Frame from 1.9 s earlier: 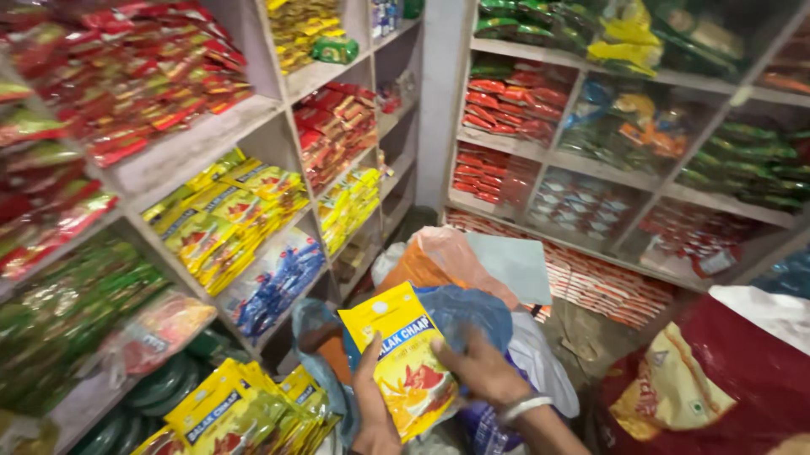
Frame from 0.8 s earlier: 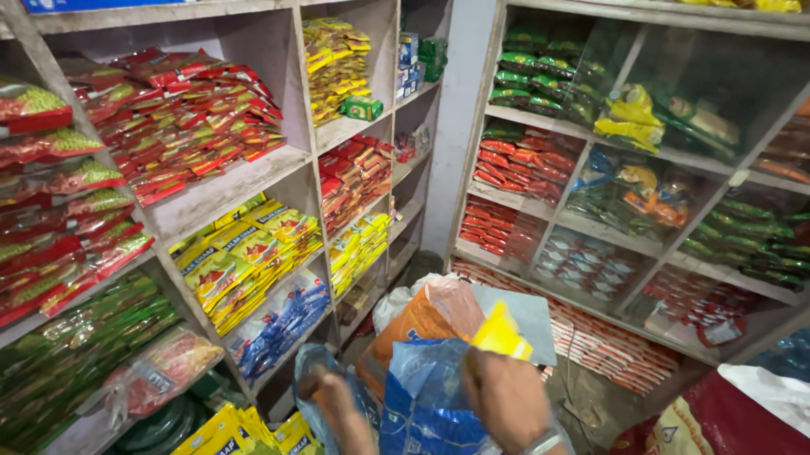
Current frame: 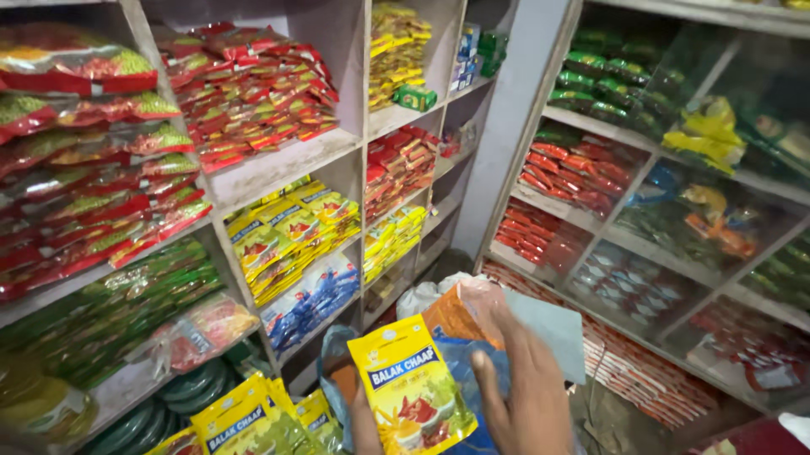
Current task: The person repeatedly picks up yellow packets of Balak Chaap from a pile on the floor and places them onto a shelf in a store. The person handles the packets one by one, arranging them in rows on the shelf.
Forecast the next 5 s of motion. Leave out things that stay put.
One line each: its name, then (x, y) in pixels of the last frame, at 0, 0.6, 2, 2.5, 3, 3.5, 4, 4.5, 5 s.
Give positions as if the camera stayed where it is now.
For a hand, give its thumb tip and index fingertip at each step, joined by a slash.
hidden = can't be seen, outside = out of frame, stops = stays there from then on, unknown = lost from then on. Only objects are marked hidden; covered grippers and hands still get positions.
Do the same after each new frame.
yellow Balak Chaap packet: (411, 388) (352, 346) (281, 226) (295, 216) stops
left hand: (365, 364)/(405, 351) (330, 316)/(356, 309) (282, 249)/(255, 227) (302, 263)/(292, 233) outside outside outside outside outside
right hand: (476, 361)/(498, 320) (370, 327)/(360, 331) (265, 225)/(273, 212) (309, 259)/(307, 242) outside outside outside outside outside

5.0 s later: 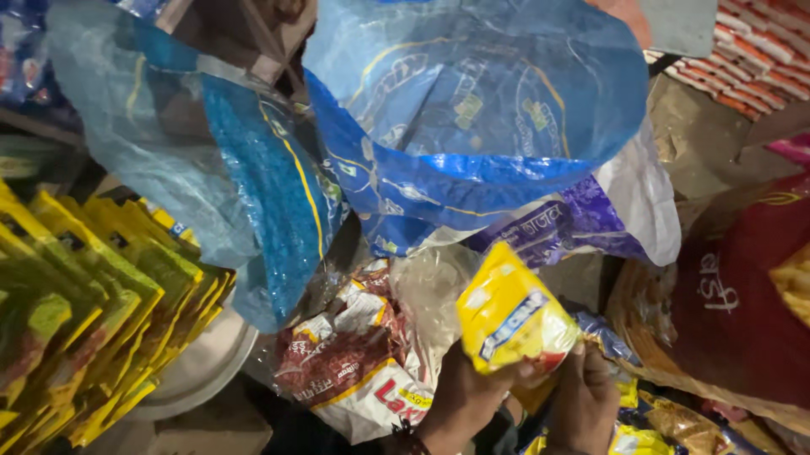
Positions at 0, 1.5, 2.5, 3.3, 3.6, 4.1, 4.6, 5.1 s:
yellow Balak Chaap packet: (515, 318) (545, 309) (584, 226) hidden outside outside outside outside
left hand: (528, 363)/(521, 333) (385, 261)/(377, 247) (364, 109)/(539, 90) unknown
right hand: (576, 345)/(564, 336) (607, 286)/(609, 291) unknown

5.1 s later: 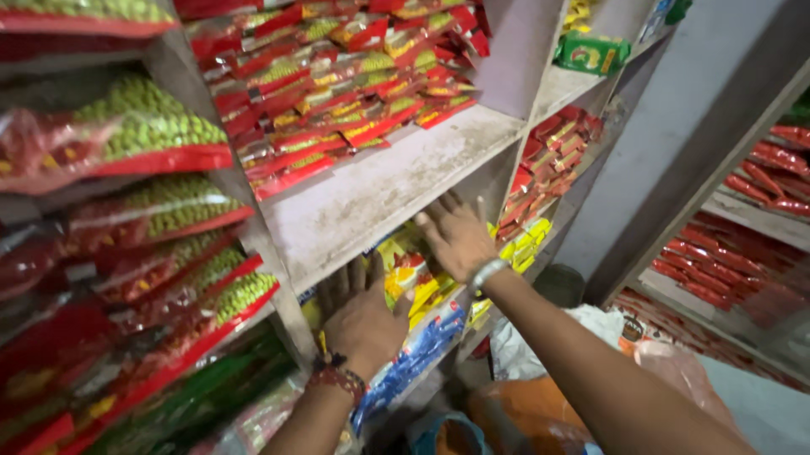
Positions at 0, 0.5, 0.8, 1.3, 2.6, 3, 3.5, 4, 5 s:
left hand: (410, 292)/(373, 244) outside outside outside outside outside outside outside outside
right hand: (416, 219)/(415, 194) outside outside outside outside outside outside outside outside

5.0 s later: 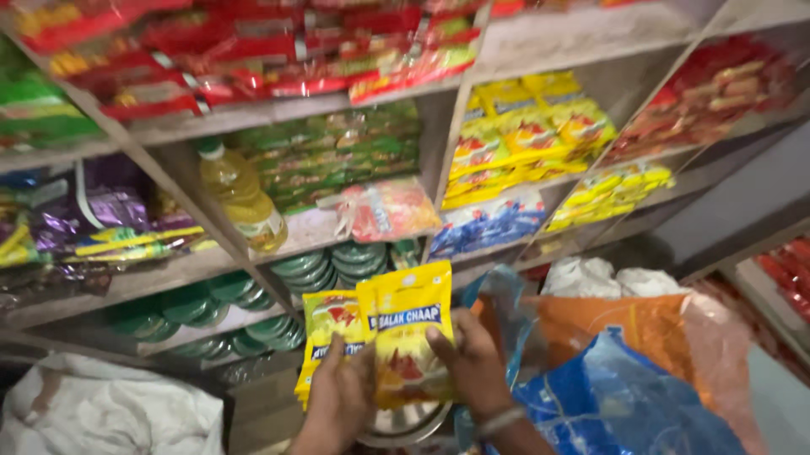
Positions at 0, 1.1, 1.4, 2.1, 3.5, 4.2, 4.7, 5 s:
yellow Balak Chaap packet: (408, 335) (506, 196) (497, 145) (475, 162) (476, 138) stops
yellow Balak Chaap packet: hidden (406, 293) (406, 293) (406, 293) (397, 332) (383, 339) (470, 296) (533, 232)
left hand: (338, 330)/(386, 338) (474, 228)/(462, 209) (393, 271)/(402, 262) (373, 301)/(384, 292) (346, 351)/(319, 321) (367, 320)/(385, 319) (464, 280)/(476, 268) (520, 219)/(521, 202)
right hand: (430, 331)/(436, 323) (546, 201)/(539, 194) (525, 131)/(534, 123) (451, 149)/(458, 117) (408, 333)/(441, 323) (418, 327)/(432, 319) (487, 298)/(524, 268) (556, 243)/(554, 227)

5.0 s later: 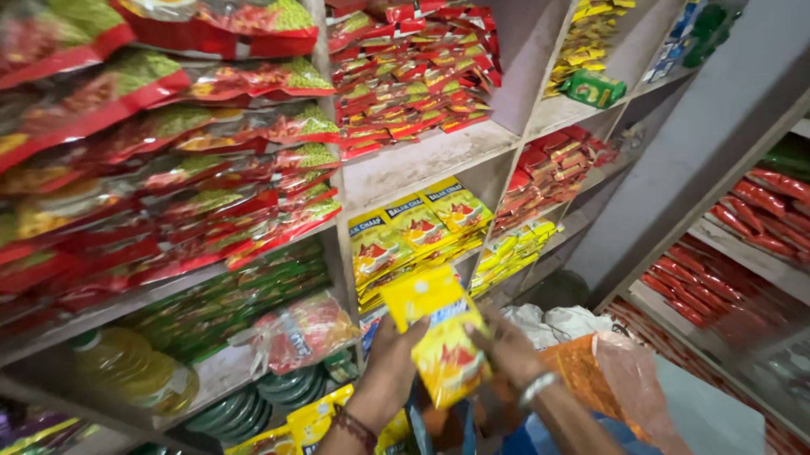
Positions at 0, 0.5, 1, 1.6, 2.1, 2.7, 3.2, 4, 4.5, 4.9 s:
yellow Balak Chaap packet: (438, 332) (420, 229) (410, 232) (414, 227) stops
yellow Balak Chaap packet: (319, 427) (319, 427) (319, 427) (319, 427) (319, 427) outside outside (414, 392) (447, 232) (467, 202)
left hand: (424, 322)/(423, 302) (395, 262)/(388, 252) (404, 245)/(372, 215) (404, 250)/(398, 234) (366, 383)/(348, 351) outside/(279, 454) outside/(309, 454) (401, 338)/(402, 322) (435, 239)/(435, 229) (416, 246)/(391, 198)
right hand: (466, 329)/(463, 311) (435, 207)/(444, 196) (395, 227)/(407, 205) (401, 221)/(409, 197) (403, 405)/(402, 386) outside/(381, 446) (360, 448)/(367, 441) (455, 366)/(439, 359) (479, 253)/(474, 240) (483, 199)/(487, 210)

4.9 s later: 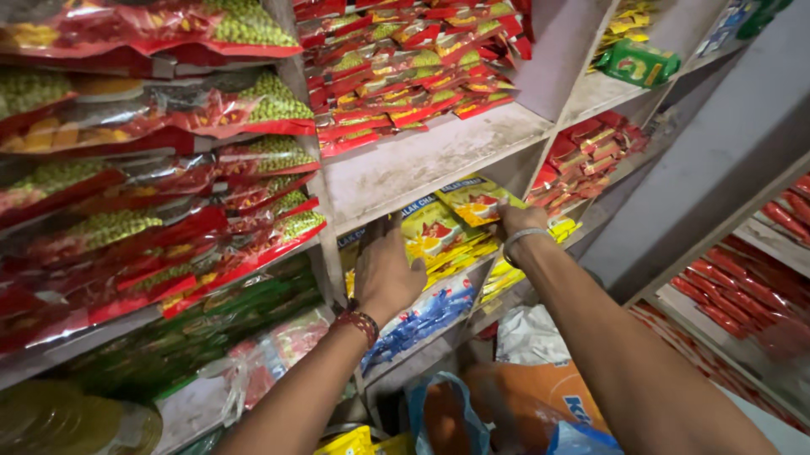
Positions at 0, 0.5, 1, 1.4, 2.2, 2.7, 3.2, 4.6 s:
left hand: (421, 258)/(391, 201) (423, 262)/(394, 237) (422, 243)/(390, 208) (421, 238)/(392, 204) outside outside outside outside
right hand: (498, 197)/(502, 209) (505, 198)/(525, 207) (423, 218)/(431, 190) (426, 212)/(434, 186) outside outside outside outside

